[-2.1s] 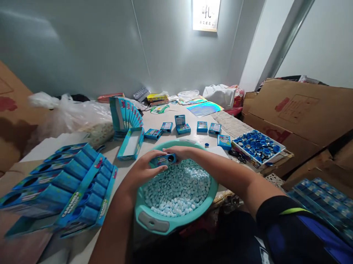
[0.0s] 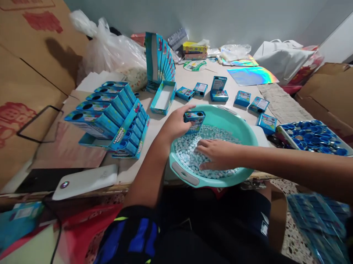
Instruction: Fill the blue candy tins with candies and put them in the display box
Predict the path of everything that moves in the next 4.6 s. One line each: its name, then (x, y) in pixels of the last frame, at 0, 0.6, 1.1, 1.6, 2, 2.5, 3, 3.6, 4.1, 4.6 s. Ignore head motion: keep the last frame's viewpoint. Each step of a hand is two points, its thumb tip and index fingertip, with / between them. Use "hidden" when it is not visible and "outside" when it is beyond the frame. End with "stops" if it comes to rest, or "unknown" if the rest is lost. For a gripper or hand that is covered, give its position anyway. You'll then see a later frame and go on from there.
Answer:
blue candy tin: (194, 121) (190, 117) (187, 113) (192, 118) (195, 123) (191, 115) (197, 127) (198, 130) stops
handful of pale blue candies: hidden hidden hidden hidden hidden hidden (217, 112) (210, 112) (209, 112) (207, 111)
left hand: (193, 122)/(197, 106) (189, 118)/(187, 102) (188, 115)/(183, 100) (191, 121)/(190, 105) (193, 126)/(195, 116) (190, 118)/(188, 108) (197, 131)/(199, 121) (201, 135)/(202, 125) stops
right hand: (198, 168)/(194, 153) (191, 151)/(186, 147) (192, 147)/(194, 125) (187, 163)/(182, 135) (189, 156)/(183, 145) (189, 147)/(186, 142) (206, 102)/(210, 101) (205, 98)/(210, 102) (206, 100)/(210, 102) (207, 101)/(210, 104)

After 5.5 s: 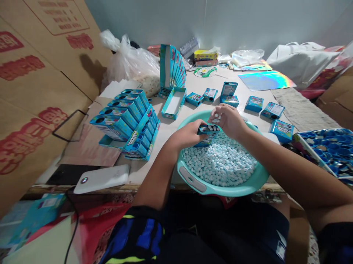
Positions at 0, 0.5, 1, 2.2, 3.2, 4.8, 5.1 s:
blue candy tin: (207, 135) (206, 135) (206, 132) (202, 124) (200, 117) (199, 120) (204, 126)
left hand: (208, 137)/(208, 128) (207, 136)/(208, 127) (206, 133)/(207, 125) (203, 126)/(203, 115) (200, 119)/(198, 107) (200, 121)/(198, 110) (207, 127)/(205, 117)
right hand: (214, 108)/(220, 114) (214, 108)/(219, 118) (213, 109)/(212, 117) (206, 115)/(209, 112) (209, 108)/(210, 113) (204, 156)/(198, 152) (208, 110)/(213, 106)

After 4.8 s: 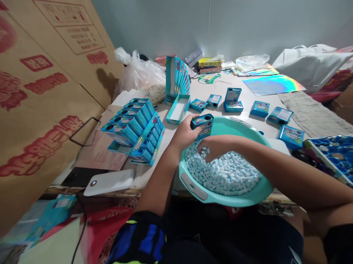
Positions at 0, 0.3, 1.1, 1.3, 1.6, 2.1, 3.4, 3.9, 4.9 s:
blue candy tin: (202, 126) (207, 132) (211, 134) (211, 132) (208, 130) (206, 127) (204, 125) (202, 125) (293, 140)
left hand: (203, 127)/(201, 116) (210, 133)/(209, 123) (211, 135)/(214, 124) (212, 135)/(211, 121) (210, 130)/(208, 123) (207, 127)/(207, 119) (204, 126)/(203, 117) (200, 121)/(198, 116) (208, 159)/(208, 151)
right hand: (208, 162)/(202, 158) (210, 117)/(216, 113) (212, 112)/(214, 111) (214, 109)/(216, 110) (217, 105)/(218, 109) (217, 104)/(217, 107) (205, 111)/(203, 112) (200, 125)/(201, 118) (319, 153)/(322, 147)

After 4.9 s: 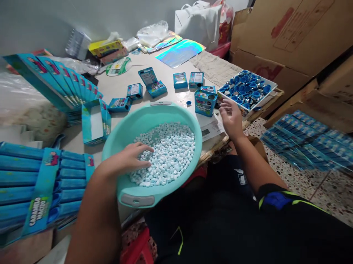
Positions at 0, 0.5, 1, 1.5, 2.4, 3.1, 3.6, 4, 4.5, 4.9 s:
blue candy tin: (205, 103) (205, 103) (205, 103) (203, 103) (139, 150) (141, 150) (141, 151) (143, 148) (143, 149) (134, 143)
left hand: (151, 163)/(153, 152) (151, 154)/(150, 155) (151, 152)/(150, 152) (149, 151)/(148, 145) (140, 146)/(135, 135) (141, 154)/(140, 139) (143, 153)/(141, 140) (143, 152)/(142, 140) (142, 151)/(141, 141) (132, 146)/(125, 135)
right hand: (219, 105)/(221, 99) (222, 105)/(221, 106) (222, 107)/(221, 102) (204, 107)/(206, 85) (166, 163)/(167, 149) (118, 125)/(128, 131) (115, 124)/(123, 125) (116, 126)/(124, 130) (117, 122)/(126, 129) (121, 132)/(124, 124)

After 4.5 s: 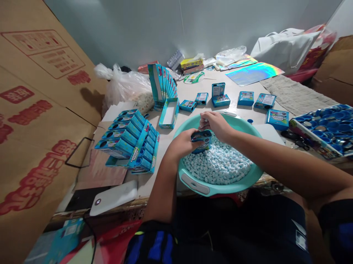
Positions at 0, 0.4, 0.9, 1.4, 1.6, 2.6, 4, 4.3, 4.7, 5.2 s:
blue candy tin: (201, 142) (197, 134) (252, 97) (266, 117) (266, 117) (267, 119) (191, 114) (191, 118) (188, 117) (192, 117)
left hand: (203, 143)/(203, 135) (198, 136)/(195, 125) (203, 133)/(200, 128) (208, 153)/(204, 145) (210, 153)/(203, 144) (205, 154)/(201, 147) (192, 118)/(185, 116) (191, 119)/(182, 114) (184, 118)/(176, 109) (191, 123)/(181, 110)
right hand: (199, 114)/(203, 121) (195, 122)/(196, 117) (258, 98)/(258, 91) (307, 118)/(301, 114) (320, 119)/(303, 120) (267, 124)/(277, 107) (202, 105)/(199, 108) (199, 112)/(198, 112) (197, 113)/(194, 114) (197, 115)/(194, 114)

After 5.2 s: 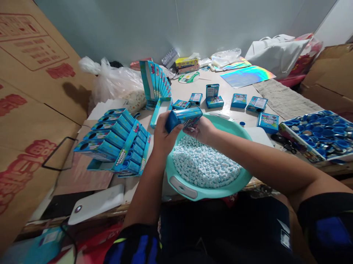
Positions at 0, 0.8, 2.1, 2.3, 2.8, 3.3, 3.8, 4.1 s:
blue candy tin: (184, 120) (175, 117) (184, 122) (183, 121) (178, 120) (181, 120) (172, 119) (170, 120)
left hand: (181, 126)/(172, 112) (169, 126)/(162, 111) (177, 132)/(164, 115) (175, 129)/(164, 113) (174, 127)/(161, 113) (177, 128)/(164, 114) (161, 115)/(160, 116) (160, 112)/(162, 117)
right hand: (189, 117)/(186, 116) (192, 112)/(187, 112) (188, 115)/(183, 115) (187, 113)/(181, 113) (187, 115)/(181, 115) (187, 114)/(181, 113) (185, 118)/(183, 119) (181, 120)/(181, 126)

